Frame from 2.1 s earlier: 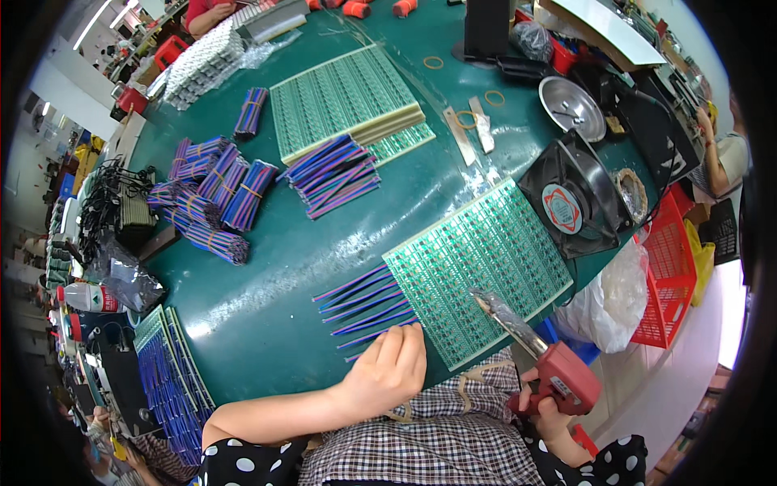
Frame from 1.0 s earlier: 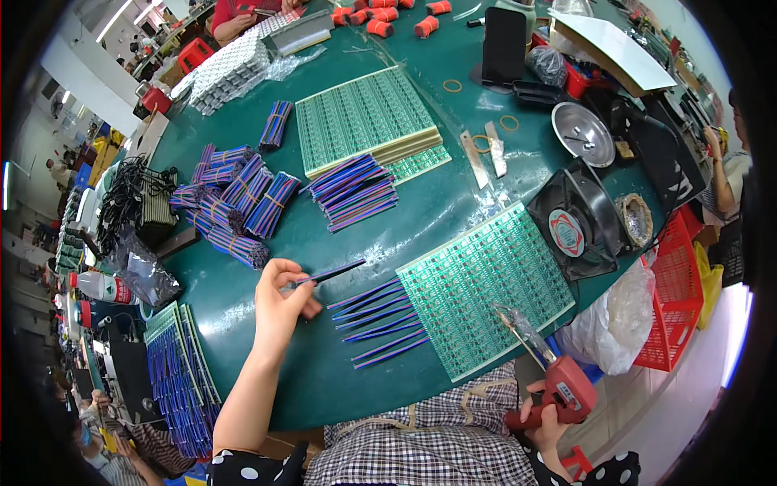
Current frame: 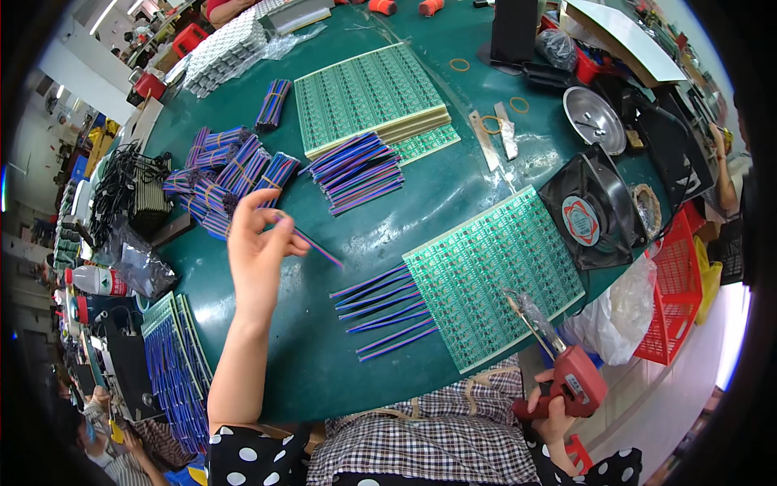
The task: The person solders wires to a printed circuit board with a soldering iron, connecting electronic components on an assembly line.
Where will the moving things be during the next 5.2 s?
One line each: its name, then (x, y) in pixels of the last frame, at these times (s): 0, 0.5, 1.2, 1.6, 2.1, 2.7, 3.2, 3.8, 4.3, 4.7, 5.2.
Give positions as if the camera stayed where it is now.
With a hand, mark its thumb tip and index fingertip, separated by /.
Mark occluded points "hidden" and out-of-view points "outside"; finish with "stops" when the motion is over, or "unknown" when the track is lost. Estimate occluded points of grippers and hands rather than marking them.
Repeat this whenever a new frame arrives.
red soldering gun: (571, 369) (568, 371) (545, 399) (524, 405) stops
blue-purple ribbon wire: (313, 244) (331, 248) (422, 331) (414, 335) (409, 336) (398, 342) stops
left hand: (287, 219)/(277, 192) (325, 257)/(325, 243) (416, 349)/(428, 338) (413, 355)/(429, 333) (414, 353)/(428, 334) (416, 349)/(428, 335) (421, 346)/(427, 337) (421, 345)/(426, 337) (422, 345)/(426, 336) (421, 348)/(427, 334) (419, 358)/(429, 338)
right hand: (559, 401)/(553, 371) (557, 403)/(552, 371) (524, 433)/(530, 384) (495, 433)/(514, 394) (495, 434)/(514, 388) (501, 439)/(517, 394) (492, 445)/(515, 394) (498, 437)/(514, 406) (502, 432)/(517, 402) (498, 441)/(519, 393) (499, 428)/(516, 394)

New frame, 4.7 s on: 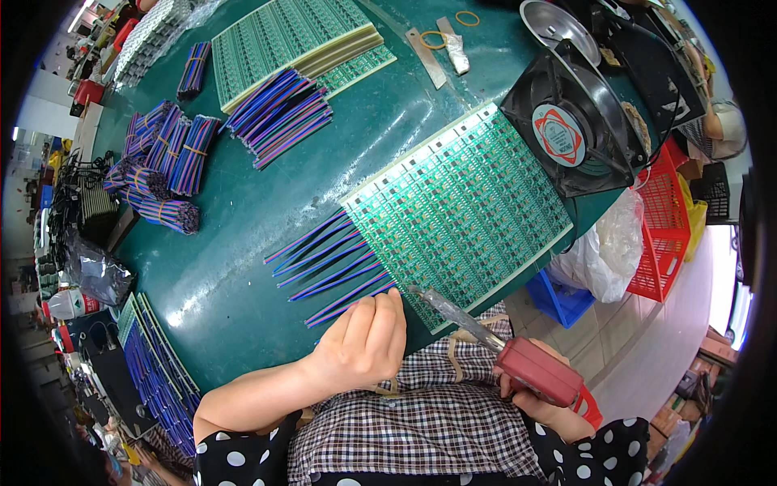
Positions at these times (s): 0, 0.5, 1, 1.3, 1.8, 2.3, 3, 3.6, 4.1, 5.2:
red soldering gun: (522, 361) (518, 361) (519, 360) (530, 354) (541, 350) (528, 354) (547, 343) (545, 342) (528, 363) (525, 364)
blue-purple ribbon wire: hidden hidden hidden hidden hidden (297, 137) (296, 155) (295, 169) (387, 297) (381, 299)
left hand: (385, 309)/(388, 291) (384, 320)/(391, 296) (383, 318)/(390, 294) (380, 321)/(387, 294) (295, 140)/(290, 121) (290, 147)/(287, 137) (280, 162)/(278, 153) (293, 179)/(296, 175) (381, 324)/(394, 301) (383, 321)/(396, 298)
right hand: (492, 402)/(509, 347) (492, 388)/(505, 348) (491, 395)/(507, 346) (497, 395)/(514, 343) (523, 395)/(527, 329) (497, 388)/(511, 347) (528, 386)/(534, 325) (537, 385)/(529, 330) (496, 394)/(510, 353) (500, 404)/(512, 347)

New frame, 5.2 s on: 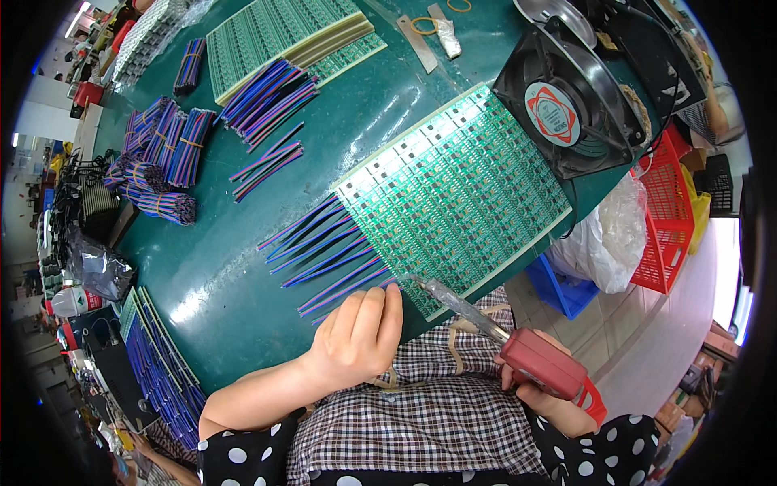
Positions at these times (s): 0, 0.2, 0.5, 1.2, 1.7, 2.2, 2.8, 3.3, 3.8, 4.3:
red soldering gun: (526, 354) (524, 353) (522, 356) (517, 362) (518, 358) (527, 359) (542, 353) (652, 228) (666, 270) (660, 326)
blue-purple ribbon wire: (376, 287) (374, 288) (364, 294) (353, 301) (352, 301) (352, 301) (356, 298) (352, 293) (354, 306) (354, 306)
left hand: (378, 309)/(390, 285) (378, 310)/(390, 286) (380, 313)/(391, 286) (382, 311)/(392, 290) (385, 307)/(389, 291) (385, 308)/(390, 291) (386, 308)/(397, 285) (377, 312)/(384, 292) (291, 169)/(286, 158) (286, 171)/(289, 160)
right hand: (500, 396)/(512, 336) (494, 392)/(510, 336) (500, 394)/(514, 335) (494, 403)/(508, 342) (493, 398)/(512, 336) (497, 403)/(514, 343) (513, 390)/(527, 338) (671, 232)/(660, 203) (672, 280)/(665, 246) (650, 348)/(648, 308)

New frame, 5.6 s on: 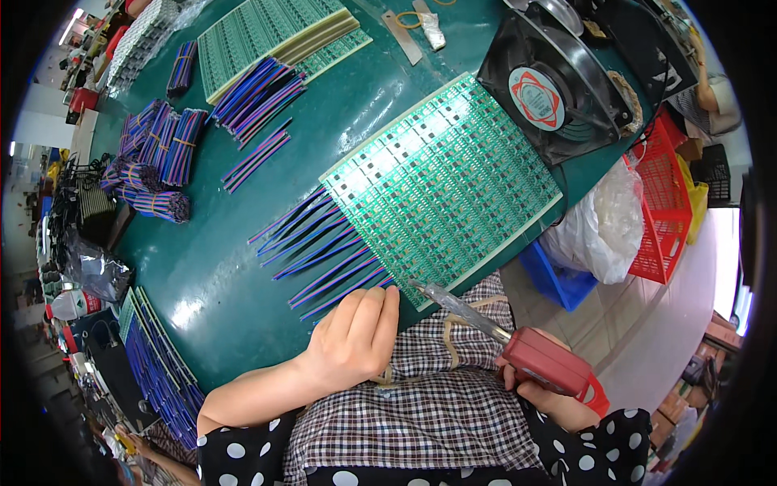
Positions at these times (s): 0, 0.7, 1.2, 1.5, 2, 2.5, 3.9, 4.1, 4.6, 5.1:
red soldering gun: (529, 351) (516, 350) (521, 359) (517, 354) (523, 358) (532, 356) (543, 337) (544, 343) (522, 356) (516, 357)
blue-purple ribbon wire: (382, 284) (375, 286) (362, 293) (355, 298) (354, 300) (354, 301) (351, 306) stops
blue-purple ribbon wire: hidden hidden hidden hidden hidden hidden (300, 185) (390, 303) (384, 293) (382, 295)
left hand: (379, 310)/(389, 287) (377, 313)/(388, 285) (377, 310)/(388, 287) (379, 308)/(389, 287) (377, 308)/(388, 288) (386, 301)/(389, 291) (297, 185)/(302, 184) (384, 311)/(388, 299) (381, 320)/(395, 292) (381, 318)/(393, 292)
right hand: (497, 385)/(513, 334) (493, 388)/(502, 335) (494, 401)/(510, 339) (496, 394)/(505, 335) (497, 403)/(510, 342) (503, 400)/(513, 346) (525, 378)/(530, 318) (523, 384)/(526, 328) (500, 393)/(512, 342) (496, 398)/(506, 339)

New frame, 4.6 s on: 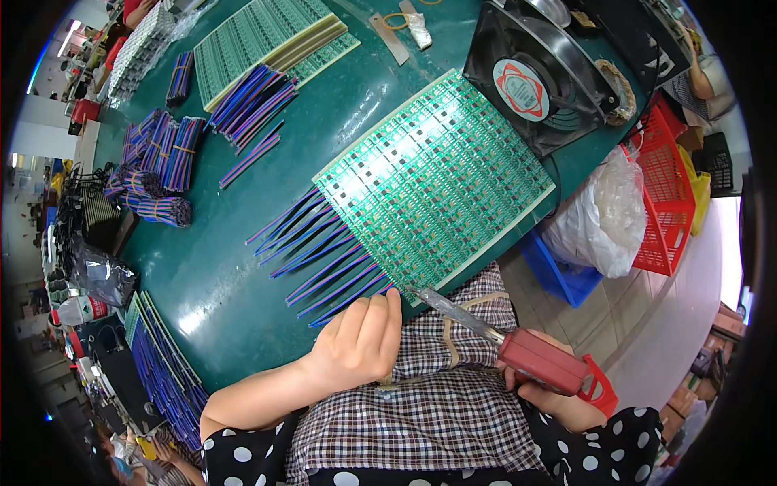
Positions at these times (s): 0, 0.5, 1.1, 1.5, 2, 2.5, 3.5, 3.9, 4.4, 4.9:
red soldering gun: (523, 352) (517, 353) (525, 360) (520, 358) (535, 351) (547, 335) (545, 330) (544, 330) (538, 351) (529, 359)
blue-purple ribbon wire: (381, 292) (380, 293) (377, 294) (378, 295) (371, 300) (369, 324) stops
blue-purple ribbon wire: hidden hidden hidden hidden hidden (262, 146) (277, 175) (279, 174) (404, 306) (395, 299)
left hand: (379, 318)/(391, 290) (379, 316)/(389, 290) (381, 313)/(390, 291) (381, 313)/(389, 292) (379, 309)/(387, 291) (272, 172)/(273, 163) (276, 176)/(281, 166) (274, 179)/(274, 173) (391, 327)/(396, 308) (385, 322)/(394, 301)
right hand: (502, 391)/(513, 338) (497, 395)/(507, 335) (502, 405)/(512, 344) (501, 398)/(510, 338) (508, 396)/(521, 335) (528, 379)/(532, 318) (533, 372)/(530, 322) (535, 371)/(527, 322) (517, 391)/(520, 333) (507, 398)/(518, 343)

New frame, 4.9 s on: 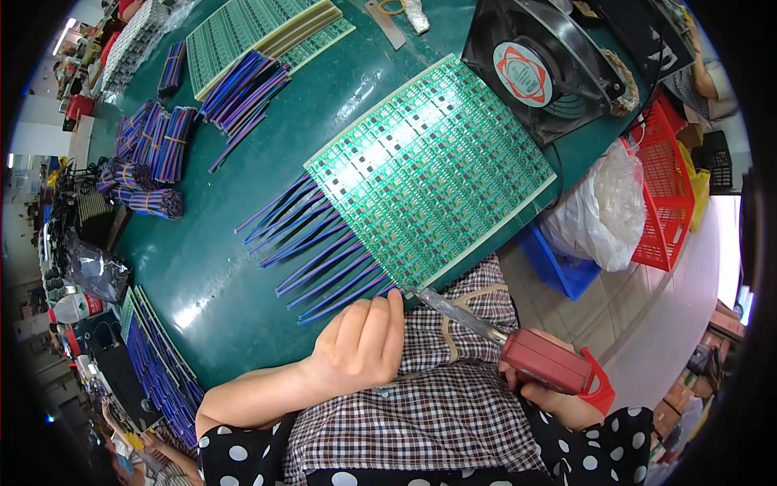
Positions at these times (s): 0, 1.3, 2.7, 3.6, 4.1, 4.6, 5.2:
red soldering gun: (528, 354) (519, 358) (572, 295) (560, 259) (553, 264) (521, 269) (512, 275)
green circuit board panel: (430, 173) (430, 173) (436, 171) (448, 193) stops
blue-purple ribbon wire: (376, 292) (376, 292) (356, 316) (362, 319) (362, 319) hidden hidden
blue-purple ribbon wire: (391, 290) (387, 290) (364, 324) (373, 328) (373, 328) hidden hidden
blue-purple ribbon wire: hidden hidden (239, 140) (267, 127) (298, 153) (347, 176) (345, 178)
left hand: (380, 314)/(389, 293) (379, 310)/(389, 291) (347, 205)/(339, 169) (262, 139)/(256, 134) (296, 178)/(296, 165) (336, 215)/(344, 184) (335, 219)/(341, 188)
right hand: (506, 393)/(516, 336) (499, 398)/(509, 337) (566, 338)/(546, 290) (555, 309)/(532, 263) (559, 305)/(530, 269) (503, 320)/(501, 251) (487, 324)/(484, 287)

